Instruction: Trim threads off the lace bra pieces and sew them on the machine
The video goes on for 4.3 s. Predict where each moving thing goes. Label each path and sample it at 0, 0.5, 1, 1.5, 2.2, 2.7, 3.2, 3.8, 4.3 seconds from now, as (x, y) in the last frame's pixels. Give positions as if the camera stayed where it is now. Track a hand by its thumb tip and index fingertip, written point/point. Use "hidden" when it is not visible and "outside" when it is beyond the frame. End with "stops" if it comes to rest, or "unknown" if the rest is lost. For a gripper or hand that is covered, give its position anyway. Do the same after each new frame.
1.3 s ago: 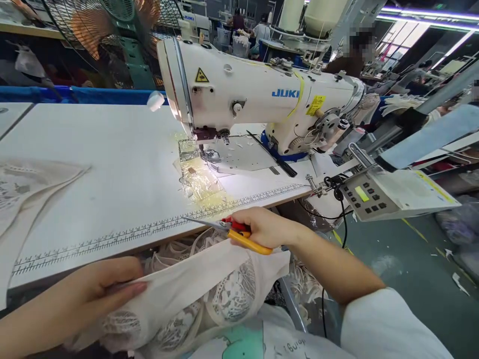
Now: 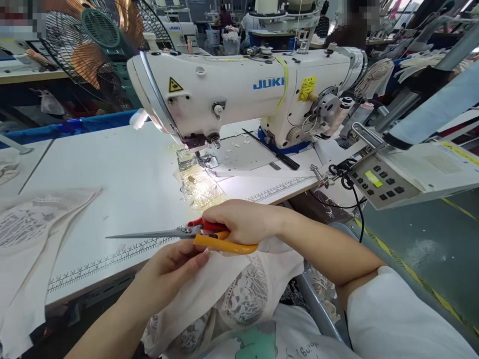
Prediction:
orange and red handled scissors: (199, 235) (238, 265) (227, 268) (238, 235) (274, 212) (215, 285) (225, 272) (248, 246) (224, 223)
pale lace bra piece: (221, 291) (199, 308) (197, 315) (204, 306) (206, 296) (204, 332) (183, 326) (189, 321) (197, 307)
left hand: (212, 254)/(214, 250) (176, 258)/(178, 267) (180, 256)/(182, 272) (187, 257)/(194, 260) (168, 272)/(175, 274) (184, 294)/(197, 298) (110, 304)/(123, 301) (171, 264)/(162, 228) (200, 250)/(204, 233)
right hand: (213, 247)/(221, 234) (230, 300)/(253, 269) (216, 306)/(238, 274) (213, 268)/(227, 245) (251, 225)/(260, 223) (221, 289)/(217, 281) (214, 288)/(224, 275) (225, 270)/(238, 256) (193, 253)/(216, 237)

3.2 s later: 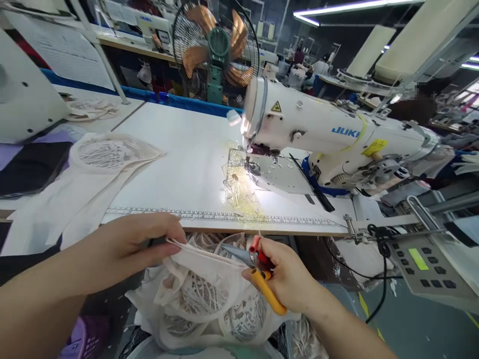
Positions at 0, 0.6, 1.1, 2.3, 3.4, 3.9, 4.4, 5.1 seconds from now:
orange and red handled scissors: (259, 267) (290, 256) (290, 225) (261, 251) (262, 251) (269, 290) (252, 286) hidden
pale lace bra piece: (210, 294) (235, 283) (239, 279) (225, 278) (224, 278) (213, 275) (173, 288) (197, 272)
left hand: (178, 243)/(180, 247) (233, 236)/(238, 205) (256, 237)/(257, 225) (242, 232)/(228, 239) (242, 230)/(226, 237) (225, 225)/(215, 236) (119, 245)/(131, 261) unknown
right hand: (245, 276)/(259, 269) (262, 265)/(274, 260) (255, 236)/(274, 233) (256, 278)/(264, 264) (248, 265)/(268, 264) (253, 297)/(256, 281) (232, 275)/(240, 286) unknown

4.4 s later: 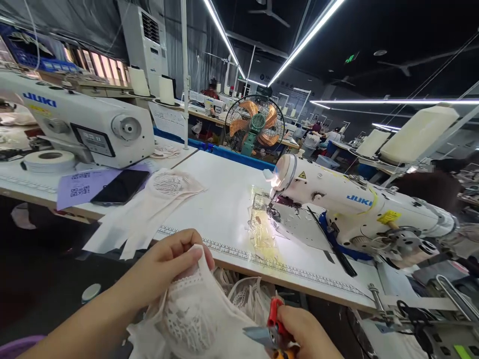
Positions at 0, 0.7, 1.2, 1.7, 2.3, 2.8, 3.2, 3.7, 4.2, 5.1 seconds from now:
orange and red handled scissors: (275, 335) hidden hidden hidden (306, 230) stops
pale lace bra piece: (196, 317) (207, 319) (216, 320) stops
pale lace bra piece: (153, 201) (153, 201) (160, 204) (157, 216) (204, 208) (208, 218) (211, 236) (227, 265) (234, 203) (229, 230)

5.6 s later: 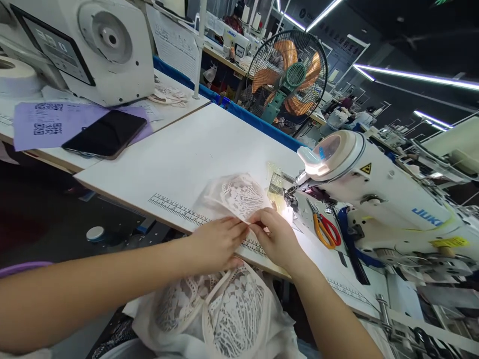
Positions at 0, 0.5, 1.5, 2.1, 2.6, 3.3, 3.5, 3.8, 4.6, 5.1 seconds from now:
pale lace bra piece: (239, 199) (239, 202) (243, 202) (244, 201) (246, 204) (249, 208) stops
left hand: (244, 263)/(248, 233) (226, 254)/(235, 254) (230, 233)/(241, 234) (230, 237)/(241, 239) (227, 230)/(234, 235) (204, 208)/(204, 212) (197, 210)/(207, 210) (202, 205)/(218, 198) (205, 211)/(211, 205) (212, 205)/(223, 194)
right hand: (254, 226)/(247, 227) (249, 230)/(241, 231) (254, 232)/(245, 237) (253, 234)/(244, 237) (244, 240)/(238, 240) (246, 254)/(237, 252) (248, 254)/(237, 251) stops

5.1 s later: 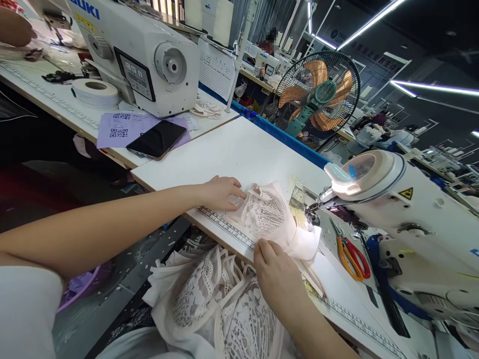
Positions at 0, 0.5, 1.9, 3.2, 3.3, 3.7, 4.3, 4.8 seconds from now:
left hand: (234, 209)/(245, 200) (232, 207)/(243, 198) (220, 219)/(221, 219) (221, 217)/(220, 219) stops

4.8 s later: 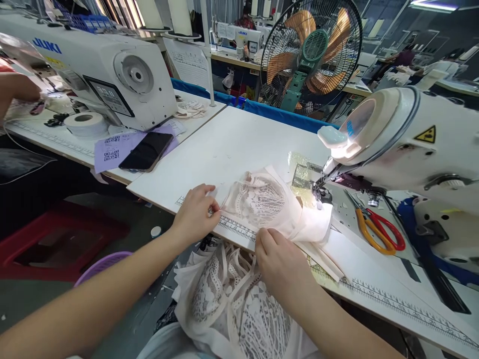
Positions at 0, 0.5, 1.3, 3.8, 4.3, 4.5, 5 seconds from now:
pale lace bra piece: (269, 205) (271, 204) (273, 206) (171, 181) (260, 181) (258, 181) (254, 196)
small flat grey metal strip: (410, 269) (410, 269) (410, 269) (410, 269) (410, 269) (410, 269) (403, 252)
right hand: (265, 251)/(257, 250) (265, 251)/(255, 247) (265, 247)/(256, 245) (216, 230)/(218, 224) (279, 211)/(284, 198) (330, 240)/(326, 231) (416, 263)/(410, 266)

